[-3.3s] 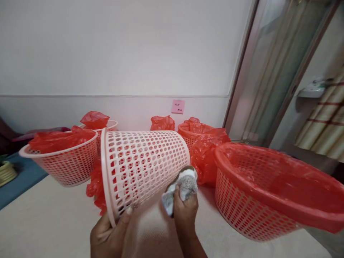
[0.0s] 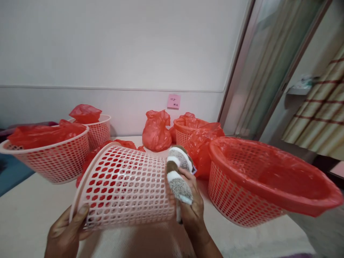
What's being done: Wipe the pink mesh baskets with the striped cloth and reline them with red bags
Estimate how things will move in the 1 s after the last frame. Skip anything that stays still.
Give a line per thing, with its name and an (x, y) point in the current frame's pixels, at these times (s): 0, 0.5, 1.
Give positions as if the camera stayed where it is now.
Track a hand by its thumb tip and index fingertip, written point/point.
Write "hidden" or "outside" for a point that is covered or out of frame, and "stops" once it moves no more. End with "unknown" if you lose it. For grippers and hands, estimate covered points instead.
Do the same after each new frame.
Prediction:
striped cloth: (179, 178) (181, 182) (181, 185)
left hand: (90, 204)/(90, 200) (81, 199)/(84, 196) (90, 206)/(90, 207)
right hand: (178, 190)/(178, 174) (180, 181)/(178, 175) (179, 183)/(180, 173)

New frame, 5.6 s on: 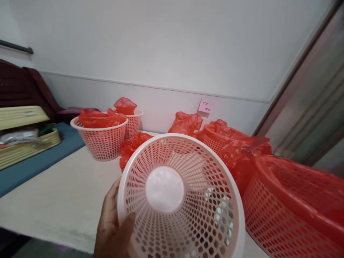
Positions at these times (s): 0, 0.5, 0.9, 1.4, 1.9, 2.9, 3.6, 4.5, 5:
empty pink mesh basket: (180, 201) (196, 195) (196, 180) (187, 172) stops
crumpled red plastic bag: (131, 152) (131, 152) (131, 152) (131, 152) (131, 152) (120, 172) (128, 168) (123, 164) (113, 170)
left hand: (135, 202)/(123, 178) (147, 213)/(137, 177) (158, 203)/(154, 181) (134, 177)/(131, 174) (129, 174)/(130, 175) (120, 183)/(122, 185) (135, 186)/(135, 181) (127, 178)/(124, 176) (120, 180)/(123, 187)

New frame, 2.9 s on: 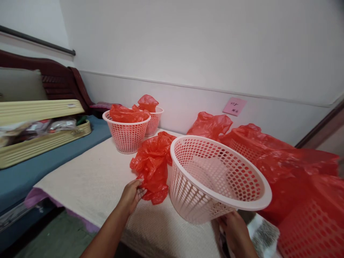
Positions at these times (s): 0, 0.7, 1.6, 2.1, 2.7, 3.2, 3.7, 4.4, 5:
crumpled red plastic bag: (152, 168) (155, 165) (151, 160) (143, 165) (143, 165) (140, 165) (146, 165) (136, 165) (136, 170)
left hand: (142, 177)/(143, 180) (155, 182)/(154, 178) (147, 174)/(144, 171) (141, 174)/(144, 181) (151, 183)/(150, 184) (140, 179)/(141, 183) (156, 185)/(153, 172) (129, 178)/(127, 178) (116, 182)/(117, 177)

